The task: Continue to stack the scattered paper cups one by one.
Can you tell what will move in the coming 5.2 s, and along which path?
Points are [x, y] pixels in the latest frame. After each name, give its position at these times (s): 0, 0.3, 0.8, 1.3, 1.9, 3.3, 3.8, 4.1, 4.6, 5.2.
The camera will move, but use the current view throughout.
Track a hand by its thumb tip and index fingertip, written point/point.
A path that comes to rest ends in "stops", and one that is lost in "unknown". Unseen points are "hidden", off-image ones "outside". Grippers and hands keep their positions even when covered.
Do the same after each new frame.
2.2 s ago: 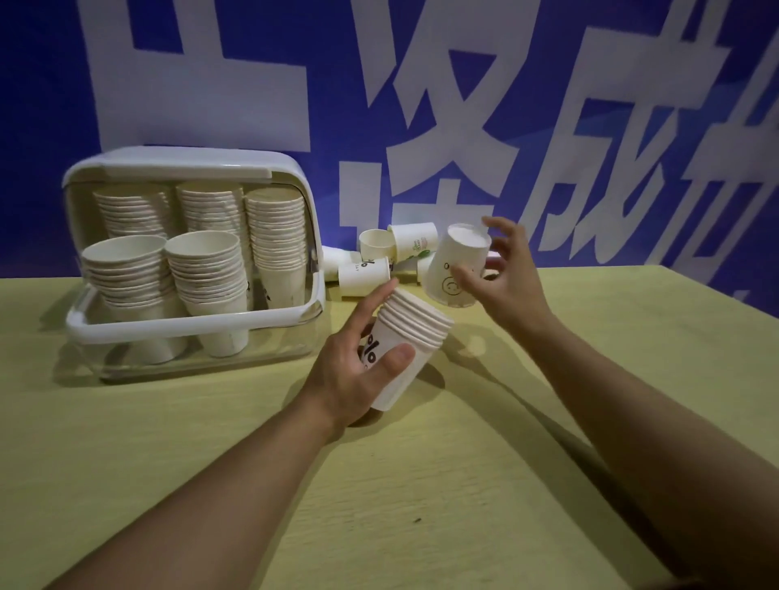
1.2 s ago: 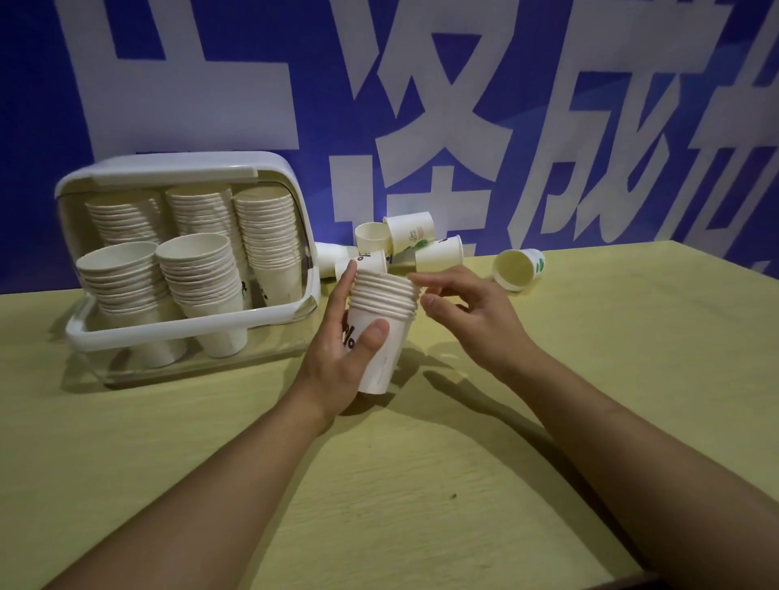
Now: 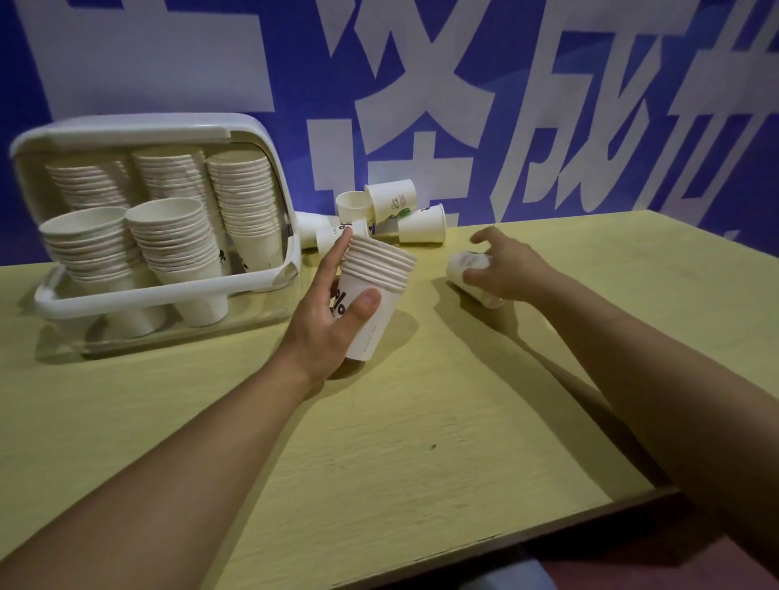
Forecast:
stack of white paper cups: [370, 297] [373, 296] [392, 311] [396, 314] [386, 310] [340, 280] [343, 281] [360, 292] [364, 293] [331, 272]
white paper cup with green print: [475, 277] [445, 256] [468, 219] [435, 208] [399, 223] hidden hidden hidden hidden hidden
white paper cup with green print: [391, 199] [391, 199] [391, 199] [391, 199] [391, 199] [384, 199] [392, 157] [432, 198] [378, 230] hidden
white paper cup with dark logo: [421, 225] [421, 225] [421, 225] [421, 225] [421, 225] [421, 225] [421, 225] [421, 225] [415, 245] [409, 265]
left hand: [379, 287]/[350, 226] [382, 288]/[353, 225] [401, 311]/[382, 235] [406, 317]/[389, 241] [402, 310]/[367, 228] [341, 270]/[307, 222] [348, 274]/[312, 222] [370, 289]/[339, 226] [376, 286]/[340, 223] [335, 263]/[293, 219]
right hand: [456, 267]/[470, 240] [439, 252]/[456, 222] [461, 217]/[503, 172] [430, 233]/[460, 198] [413, 234]/[429, 191] [390, 219]/[375, 181] [384, 186]/[395, 126] [418, 198]/[461, 156] [385, 243]/[400, 222] [432, 253]/[429, 233]

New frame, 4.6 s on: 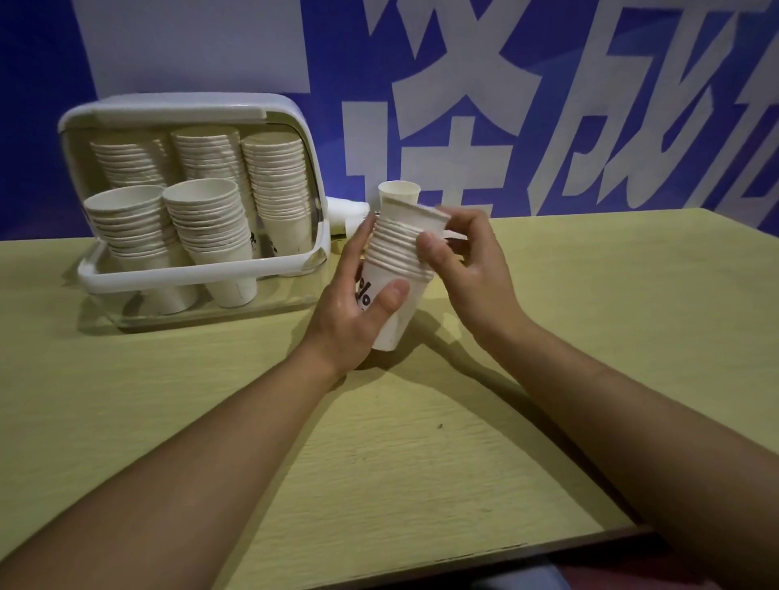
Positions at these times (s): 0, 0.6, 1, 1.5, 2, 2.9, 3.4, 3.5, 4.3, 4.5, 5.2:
stack of white paper cups: [394, 283] [361, 260] [350, 255] [365, 264] [413, 292] [350, 253] [348, 251] [358, 254] [404, 285] [398, 281] [359, 239]
white paper cup with dark logo: [441, 239] [439, 256] [412, 244] [446, 242] [468, 237] hidden hidden hidden hidden hidden hidden
white paper cup with percent sign: [372, 226] [372, 226] [372, 226] [372, 226] [372, 226] [397, 225] [410, 224] [430, 217] [436, 181] [435, 183] hidden
left hand: [407, 277]/[373, 210] [365, 252]/[325, 204] [353, 247]/[313, 203] [375, 259]/[332, 203] [428, 311]/[408, 229] [348, 246]/[318, 212] [350, 247]/[320, 209] [356, 253]/[328, 209] [411, 294]/[392, 227] [404, 290]/[380, 225] [333, 233]/[316, 192]
right hand: [419, 233]/[435, 212] [464, 245]/[462, 224] [402, 239]/[392, 218] [438, 264]/[455, 216] [488, 210]/[467, 188] [382, 245]/[381, 208] [401, 253]/[408, 190] [413, 245]/[437, 170] [459, 192]/[457, 189] [440, 209]/[486, 143] [336, 243]/[391, 151]

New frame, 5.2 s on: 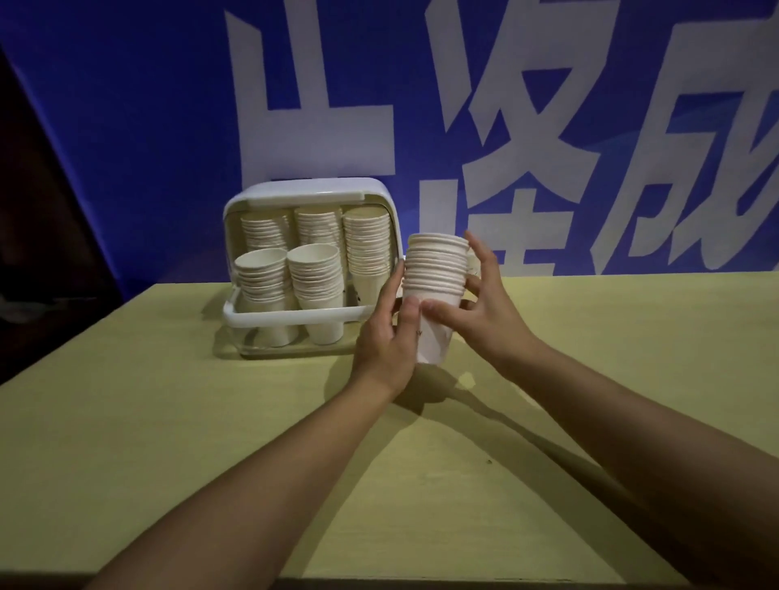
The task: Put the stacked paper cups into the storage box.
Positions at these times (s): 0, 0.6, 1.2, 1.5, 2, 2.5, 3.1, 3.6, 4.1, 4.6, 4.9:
stack of white paper cups: [433, 296] [371, 258] [367, 286] stops
white paper cup with dark blue logo: [462, 258] [462, 258] [462, 258] [462, 258] [462, 258] [466, 260] [439, 251] [495, 236] [376, 202] [359, 206] [361, 238]
white paper cup with green print: [420, 269] [420, 269] [420, 269] [420, 269] [420, 269] [419, 266] [411, 260] [457, 234] [295, 200] [245, 213] [251, 230]
left hand: [414, 291]/[402, 259] [275, 292]/[242, 258] [277, 292]/[242, 257] [278, 271]/[257, 237] [454, 273]/[435, 246] [431, 268]/[425, 273] [407, 257]/[409, 265] [464, 243]/[443, 207] [300, 200]/[264, 158] [259, 223]/[217, 175] [257, 247]/[244, 227]
right hand: [416, 299]/[463, 228] [355, 269]/[393, 207] [363, 292]/[378, 242] [370, 277]/[394, 231] [476, 275]/[493, 237] [451, 269]/[471, 237] [430, 242]/[430, 236] [491, 222]/[479, 207] [372, 181]/[379, 157] [347, 209]/[371, 165] [349, 248]/[370, 206]

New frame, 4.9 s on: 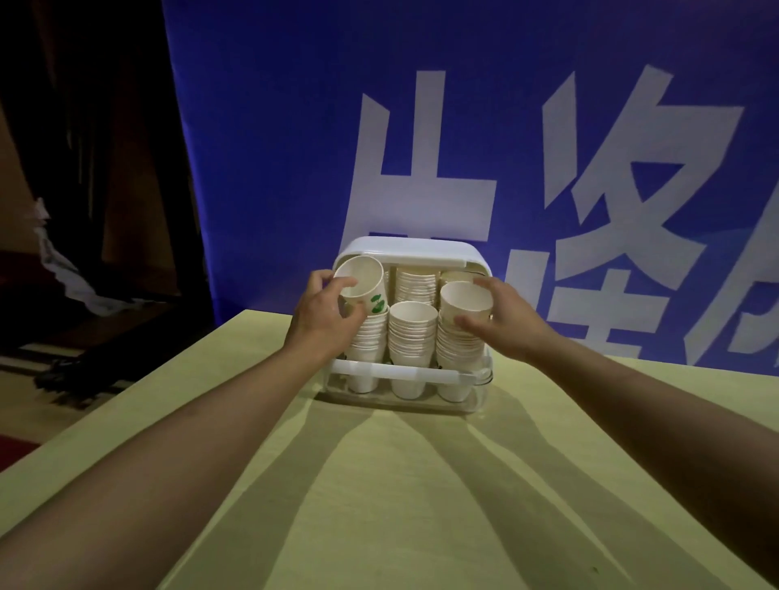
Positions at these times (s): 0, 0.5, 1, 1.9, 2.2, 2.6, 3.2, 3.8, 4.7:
white paper cup with green print: [362, 285] [362, 283] [354, 299] hidden hidden hidden hidden hidden hidden
clear storage box lid with white handle: [414, 260] [414, 260] [414, 260] [412, 260] [414, 262] [413, 288] [410, 305] [412, 312] [409, 337]
left hand: [365, 301]/[354, 280] [365, 287]/[349, 256] [357, 290]/[345, 259] [351, 278]/[333, 260] [340, 275]/[330, 258] [331, 303]/[322, 275] [358, 343]/[348, 296] [366, 347]/[355, 308] [343, 389]/[356, 342]
right hand: [452, 314]/[472, 275] [431, 313]/[445, 254] [380, 311]/[374, 267] [470, 283]/[477, 262] [481, 285]/[481, 268] [487, 326]/[488, 296] [460, 350]/[477, 300] [453, 337]/[454, 317] [468, 382]/[457, 354]

